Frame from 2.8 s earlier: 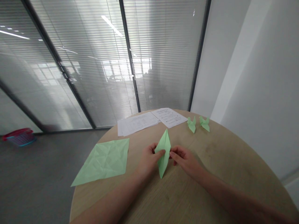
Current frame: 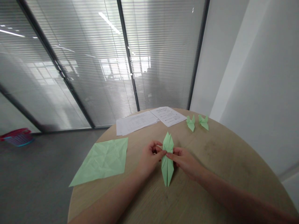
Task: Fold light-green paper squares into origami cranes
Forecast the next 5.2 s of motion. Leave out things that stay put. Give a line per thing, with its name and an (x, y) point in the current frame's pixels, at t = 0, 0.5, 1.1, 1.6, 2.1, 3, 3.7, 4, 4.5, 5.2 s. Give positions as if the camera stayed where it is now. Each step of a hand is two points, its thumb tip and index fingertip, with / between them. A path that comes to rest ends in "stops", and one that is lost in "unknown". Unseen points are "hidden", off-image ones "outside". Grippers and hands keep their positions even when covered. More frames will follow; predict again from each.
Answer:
partly folded light-green paper crane: (168, 158) (167, 168) (168, 173) (169, 172) (170, 174) (170, 157) (166, 153) (166, 153) (165, 153) (166, 158)
left hand: (169, 151)/(163, 146) (171, 154)/(171, 157) (158, 140)/(160, 140) (162, 146)/(160, 148) (160, 144)/(157, 147) (168, 153)/(163, 150) (163, 152)/(162, 150) (164, 152)/(163, 151) (162, 151)/(162, 149) (165, 150)/(160, 152)
right hand: (164, 154)/(163, 157) (161, 165)/(165, 167) (162, 169)/(167, 170) (163, 168)/(166, 169) (165, 170)/(168, 172) (167, 154)/(166, 156) stops

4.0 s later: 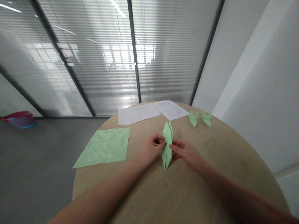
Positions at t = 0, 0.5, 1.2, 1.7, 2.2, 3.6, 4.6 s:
left hand: (164, 144)/(164, 143) (163, 143)/(163, 141) (166, 142)/(161, 143) (166, 145)/(163, 146) (169, 146)/(165, 152) (167, 145)/(163, 146) (167, 146)/(162, 145)
right hand: (169, 146)/(165, 146) (169, 143)/(165, 146) (168, 145)/(165, 146) (168, 145)/(166, 144) (168, 146)/(167, 144) (169, 145)/(173, 146) (167, 145)/(170, 145)

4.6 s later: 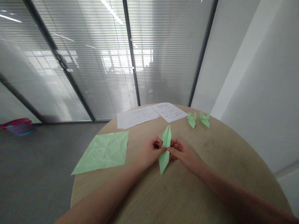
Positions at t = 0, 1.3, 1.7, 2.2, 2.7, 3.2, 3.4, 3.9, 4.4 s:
partly folded light-green paper crane: (165, 150) (167, 152) (166, 156) (166, 160) (167, 162) (165, 172) (166, 170) (167, 171) (165, 169)
left hand: (166, 148)/(161, 148) (165, 144)/(165, 151) (166, 144)/(164, 150) (166, 145)/(166, 150) (168, 147)/(166, 153) (158, 135)/(157, 139) (158, 135)/(158, 139) (162, 140)/(161, 143) (168, 148)/(165, 153)
right hand: (166, 148)/(170, 147) (167, 146)/(168, 150) (165, 150)/(166, 153) (163, 152)/(163, 157) (163, 153)/(164, 158) (159, 163)/(165, 168) (161, 160)/(165, 165) (161, 163)/(165, 167) (160, 160)/(166, 164)

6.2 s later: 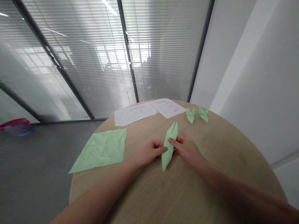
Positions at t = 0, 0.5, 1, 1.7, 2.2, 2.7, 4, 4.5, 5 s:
partly folded light-green paper crane: (169, 146) (168, 144) (166, 148) (163, 143) (164, 145) (164, 145) (164, 146) (164, 147) (165, 135)
left hand: (169, 148)/(164, 155) (162, 141)/(164, 139) (166, 146)/(168, 144) (162, 141)/(160, 143) (164, 141)/(162, 141) (161, 140)/(160, 140) (163, 140)/(162, 135) (162, 141)/(165, 140) (163, 142)/(163, 145)
right hand: (168, 139)/(168, 143) (170, 139)/(168, 137) (167, 142)/(168, 138) (165, 145)/(166, 140) (166, 142)/(168, 138) (165, 143)/(168, 145) (167, 142)/(164, 141) (167, 146)/(164, 138) (166, 143)/(165, 141)

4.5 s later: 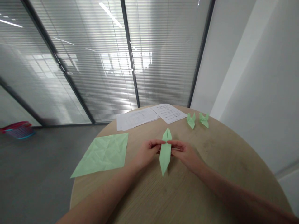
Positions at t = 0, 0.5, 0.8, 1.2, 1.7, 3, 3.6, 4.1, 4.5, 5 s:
partly folded light-green paper crane: (165, 152) (167, 140) (166, 140) (166, 142) (166, 141) (170, 142) (167, 142) stops
left hand: (164, 146)/(166, 145) (164, 147)/(164, 150) (165, 144)/(162, 142) (164, 144)/(163, 142) (167, 147)/(164, 140) (166, 149)/(169, 149) (163, 147)/(161, 140) (164, 148)/(161, 139) (163, 148)/(164, 142) (164, 149)/(166, 148)
right hand: (168, 151)/(165, 143) (168, 148)/(167, 146) (168, 147)/(168, 138) (167, 148)/(166, 147) (168, 146)/(171, 140) (165, 151)/(163, 144) (168, 148)/(171, 141) (167, 149)/(169, 139) stops

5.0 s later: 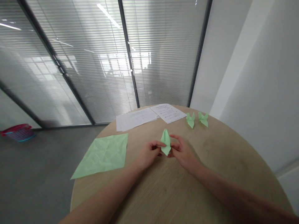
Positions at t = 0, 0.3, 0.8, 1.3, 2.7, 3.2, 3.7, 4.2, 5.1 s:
partly folded light-green paper crane: (165, 142) (165, 146) (165, 147) (165, 145) (166, 145) (166, 145) (166, 149) (169, 158) (168, 158)
left hand: (164, 149)/(165, 148) (163, 149)/(165, 148) (165, 148)/(161, 148) (162, 146)/(163, 147) (164, 144)/(164, 146) (166, 146)/(162, 142) (166, 146)/(164, 150) (159, 143)/(161, 139) (160, 143)/(159, 141)
right hand: (167, 148)/(168, 138) (169, 149)/(168, 148) (166, 148)/(172, 148) (166, 148)/(169, 146) (168, 148)/(168, 147) (166, 147)/(166, 143) (165, 150)/(164, 151) (164, 155)/(164, 157) (163, 156)/(165, 157)

